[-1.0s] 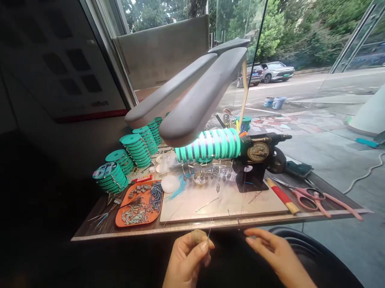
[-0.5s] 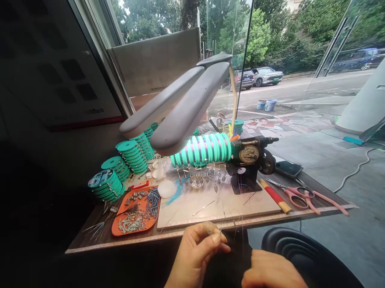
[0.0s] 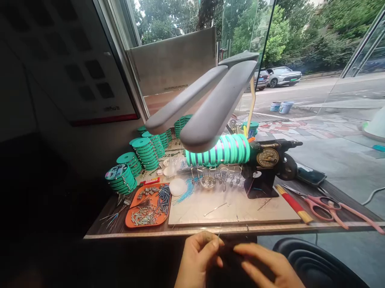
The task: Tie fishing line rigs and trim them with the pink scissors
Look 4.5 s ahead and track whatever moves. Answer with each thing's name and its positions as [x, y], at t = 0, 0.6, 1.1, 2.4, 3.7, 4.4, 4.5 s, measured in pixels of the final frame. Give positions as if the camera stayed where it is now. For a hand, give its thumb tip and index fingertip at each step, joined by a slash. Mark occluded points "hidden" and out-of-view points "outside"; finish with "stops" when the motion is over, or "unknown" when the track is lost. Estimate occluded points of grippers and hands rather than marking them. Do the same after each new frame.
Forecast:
thin fishing line rig: [220, 240] [230, 239] [238, 243] [223, 236] [260, 245] [235, 233] [236, 233]
left hand: [222, 237]/[224, 245] [232, 241]/[236, 248] [244, 248]/[247, 254] [236, 238]/[231, 256] [265, 246]/[259, 249] [257, 242]/[253, 244] [252, 238]/[250, 245]
right hand: [240, 260]/[232, 249] [237, 239]/[224, 227] [249, 248]/[240, 239] [227, 230]/[227, 241] [259, 245]/[265, 260] [238, 231]/[244, 238] [239, 229]/[243, 239]

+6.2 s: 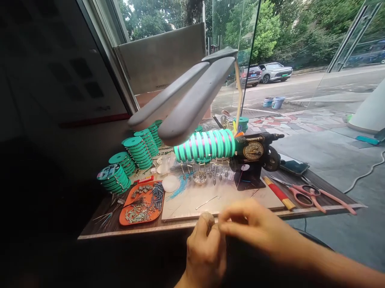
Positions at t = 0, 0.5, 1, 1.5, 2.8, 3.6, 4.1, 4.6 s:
thin fishing line rig: [218, 224] [211, 220] [217, 225] [212, 220] [213, 227] [216, 222] [200, 215] [211, 223]
left hand: [222, 235]/[232, 234] [215, 227]/[221, 232] [218, 228]/[219, 238] [214, 226]/[212, 232] [215, 229]/[213, 234] [212, 228]/[220, 234] [207, 227]/[214, 225] [212, 223]/[209, 226]
right hand: [220, 228]/[223, 240] [206, 209]/[205, 215] [226, 255]/[222, 269] [208, 214]/[204, 220] [214, 249]/[212, 264] [221, 218]/[222, 221] [201, 216]/[205, 227] [216, 227]/[211, 231]

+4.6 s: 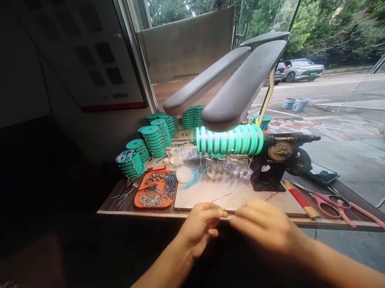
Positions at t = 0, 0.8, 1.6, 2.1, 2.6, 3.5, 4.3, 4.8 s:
thin fishing line rig: [228, 214] [211, 200] [212, 202] [226, 215] [212, 206] [230, 222] [235, 221] [238, 222]
left hand: [228, 215]/[224, 218] [218, 214]/[227, 217] [212, 217]/[222, 209] [226, 216]/[218, 219] [215, 214]/[224, 212] [233, 219]/[229, 220] [235, 224]/[239, 232] [238, 224]/[236, 233]
right hand: [237, 218]/[229, 222] [208, 197]/[208, 200] [206, 195]/[212, 201] [236, 232]/[225, 228] [213, 206]/[218, 215] [230, 224]/[231, 233] [239, 224]/[237, 228] [244, 219]/[238, 217]

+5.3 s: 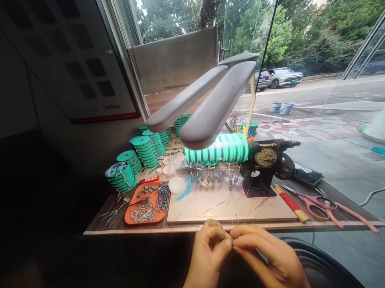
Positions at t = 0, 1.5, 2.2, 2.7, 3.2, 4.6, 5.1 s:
left hand: [235, 239]/[231, 249] [239, 245]/[239, 249] [237, 243]/[238, 251] [237, 242]/[238, 248] [231, 253]/[238, 247] [234, 253]/[238, 247] [240, 240]/[236, 239]
right hand: [240, 248]/[235, 251] [253, 244]/[235, 241] [245, 245]/[229, 242] [237, 234]/[236, 243] [234, 234]/[236, 244] [235, 237]/[233, 248] [242, 238]/[239, 244]

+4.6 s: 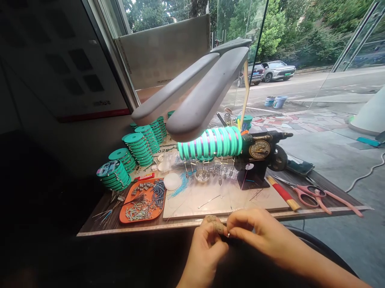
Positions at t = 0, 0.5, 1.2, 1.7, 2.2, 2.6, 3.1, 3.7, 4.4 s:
thin fishing line rig: [228, 234] [229, 227] [230, 231] [234, 229] [235, 225] [194, 230] [205, 221] [209, 225] [209, 227]
left hand: [229, 245]/[232, 240] [234, 233]/[230, 232] [229, 237]/[231, 235] [230, 235]/[234, 237] [237, 224]/[231, 233] [198, 233]/[190, 250] [192, 220]/[194, 221] [201, 223]/[203, 224] [200, 224]/[202, 225]
right hand: [230, 230]/[228, 241] [236, 230]/[234, 236] [232, 235]/[237, 248] [246, 216]/[246, 228] [245, 212]/[243, 222] [223, 219]/[214, 220] [224, 219]/[219, 219] [216, 224]/[217, 222] [217, 227]/[215, 226]

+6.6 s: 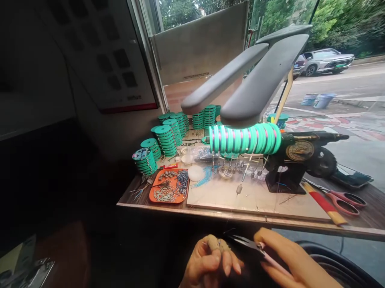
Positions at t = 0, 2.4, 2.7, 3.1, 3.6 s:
red and yellow stick tool: [324, 203] [324, 196] [296, 200] [243, 206] [234, 206]

